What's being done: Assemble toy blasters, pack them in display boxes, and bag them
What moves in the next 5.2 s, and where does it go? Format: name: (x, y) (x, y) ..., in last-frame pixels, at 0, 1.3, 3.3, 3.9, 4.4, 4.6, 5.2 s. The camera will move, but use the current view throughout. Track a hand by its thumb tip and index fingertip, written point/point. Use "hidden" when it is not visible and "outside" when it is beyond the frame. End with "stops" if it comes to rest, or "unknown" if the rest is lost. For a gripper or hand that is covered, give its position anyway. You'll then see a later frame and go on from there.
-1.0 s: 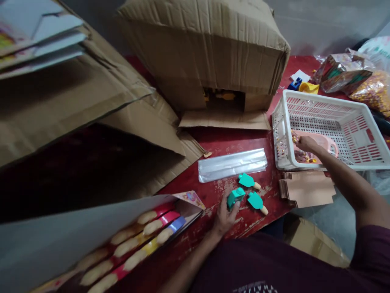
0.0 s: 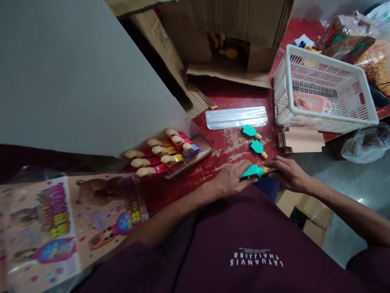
teal toy blaster: (252, 172) (248, 174) (227, 154) stops
teal toy blaster: (249, 130) (249, 130) (246, 127) (248, 130) (251, 159) (253, 167) (253, 180)
small candy tube with yellow cap: (268, 170) (261, 176) (242, 154) stops
small candy tube with yellow cap: hidden hidden hidden (326, 83) (268, 153) (270, 162) (268, 177)
small candy tube with yellow cap: hidden hidden hidden hidden (283, 154) (283, 164) (277, 177)
left hand: (256, 180)/(254, 172) (250, 179)/(249, 173) (245, 134)/(246, 122) (253, 130)/(254, 131) (258, 167)/(256, 156) (259, 175)/(257, 167) (254, 187)/(256, 178)
right hand: (269, 176)/(264, 169) (262, 176)/(260, 173) (292, 103)/(293, 99) (320, 89)/(321, 86) (269, 157)/(266, 150) (271, 167)/(267, 161) (265, 179)/(265, 178)

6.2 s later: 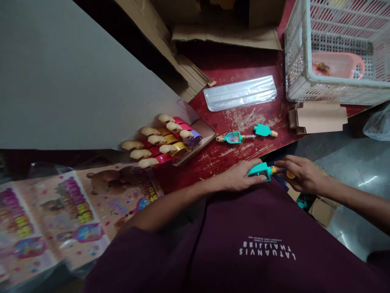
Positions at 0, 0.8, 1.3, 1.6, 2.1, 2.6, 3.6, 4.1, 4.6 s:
teal toy blaster: (260, 171) (260, 164) (247, 136) (237, 123) (233, 126) stops
teal toy blaster: (263, 130) (263, 130) (263, 130) (263, 130) (246, 133) (255, 157) (256, 173) (257, 173) (256, 182)
small candy tube with yellow cap: (278, 169) (274, 163) (261, 130) (248, 118) stops
small candy tube with yellow cap: (291, 174) (285, 167) (275, 133) (271, 140) (265, 152) (270, 155) (269, 175) (271, 173) (269, 181)
left hand: (268, 178)/(261, 176) (264, 171)/(263, 164) (247, 143)/(248, 130) (241, 128)/(237, 117) (255, 137)/(253, 130) (257, 162)/(262, 148) (250, 176)/(261, 162) (253, 179)/(263, 161) (253, 188)/(262, 171)
right hand: (281, 175)/(273, 168) (275, 167)/(271, 162) (268, 139)/(266, 130) (274, 137)/(273, 133) (257, 155)/(262, 143) (272, 158)/(266, 150) (267, 170)/(274, 180) (272, 178)/(268, 170) (270, 189)/(269, 185)

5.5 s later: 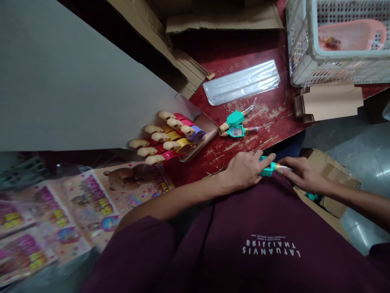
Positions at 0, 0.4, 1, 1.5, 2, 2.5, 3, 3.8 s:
teal toy blaster: (267, 167) (264, 166) (264, 164) (262, 163) (260, 156) (254, 134) (245, 128) (202, 88)
small candy tube with yellow cap: (282, 168) (277, 164) (276, 163) (273, 163) (269, 155) (266, 150) (257, 151) hidden
left hand: (262, 171)/(274, 155) (259, 169)/(270, 152) (260, 168)/(269, 152) (263, 167)/(272, 158) (264, 150)/(260, 159) (260, 144)/(262, 130) (230, 133)/(224, 111) (177, 124)/(166, 104)
right hand: (278, 170)/(277, 171) (275, 170)/(275, 163) (273, 163)/(274, 168) (267, 160)/(278, 166) (264, 152)/(279, 165) (267, 149)/(269, 160) (254, 151)/(255, 152) (184, 105)/(177, 74)

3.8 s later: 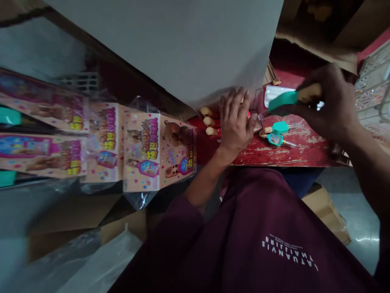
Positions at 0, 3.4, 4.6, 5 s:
teal toy blaster: (280, 127) (280, 127) (269, 111) (260, 114)
teal toy blaster: (284, 100) hidden (255, 102) (255, 102)
left hand: (260, 119)/(256, 100) (249, 124)/(246, 110) (258, 108)/(258, 100) (251, 124)/(250, 118)

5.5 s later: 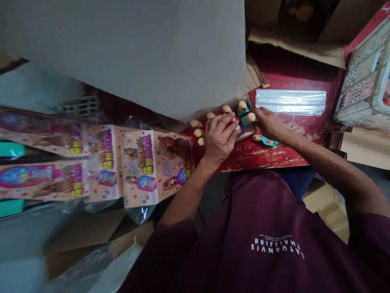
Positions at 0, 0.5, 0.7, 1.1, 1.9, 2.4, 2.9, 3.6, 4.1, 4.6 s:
teal toy blaster: (269, 141) (269, 141) (266, 138) (280, 131) (250, 127) (248, 125) (252, 129) hidden hidden hidden
printed toy display box: (219, 116) (219, 116) (219, 116) (219, 116) (219, 116) (219, 116) (219, 116) (225, 119) (229, 111) (231, 109)
left hand: (239, 130)/(240, 123) (250, 121)/(249, 113) (252, 121)/(251, 113) (251, 121)/(248, 110) (239, 131)/(239, 124) (241, 133)/(240, 123) (108, 114)/(184, 129) (232, 146)/(227, 142) (246, 135)/(245, 136) (225, 125)/(209, 120)
right hand: (254, 122)/(249, 118) (254, 121)/(251, 116) (265, 137)/(264, 129) (271, 138)/(281, 123) (246, 130)/(255, 119) (253, 131)/(253, 116) (304, 85)/(274, 72) (239, 126)/(244, 103) (242, 126)/(247, 99) (250, 125)/(250, 100)

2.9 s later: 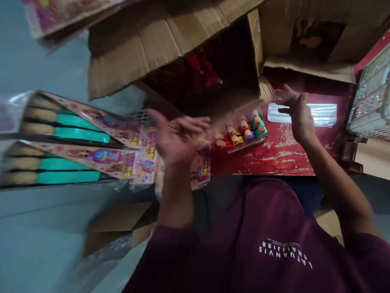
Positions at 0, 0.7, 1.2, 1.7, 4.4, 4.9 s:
printed toy display box: (238, 132) (239, 126) (242, 119) (244, 118) (265, 151) (265, 151)
clear plastic bag: hidden hidden hidden hidden (304, 78) outside
left hand: (167, 113)/(208, 129) (243, 150)/(239, 146) (257, 141)/(256, 142) (239, 132)/(226, 127) (249, 110)/(245, 100) (379, 119)/(369, 120)
right hand: (303, 94)/(279, 86) (250, 131)/(256, 112) (253, 130)/(258, 109) (260, 130)/(260, 109) (370, 38)/(363, 50) outside

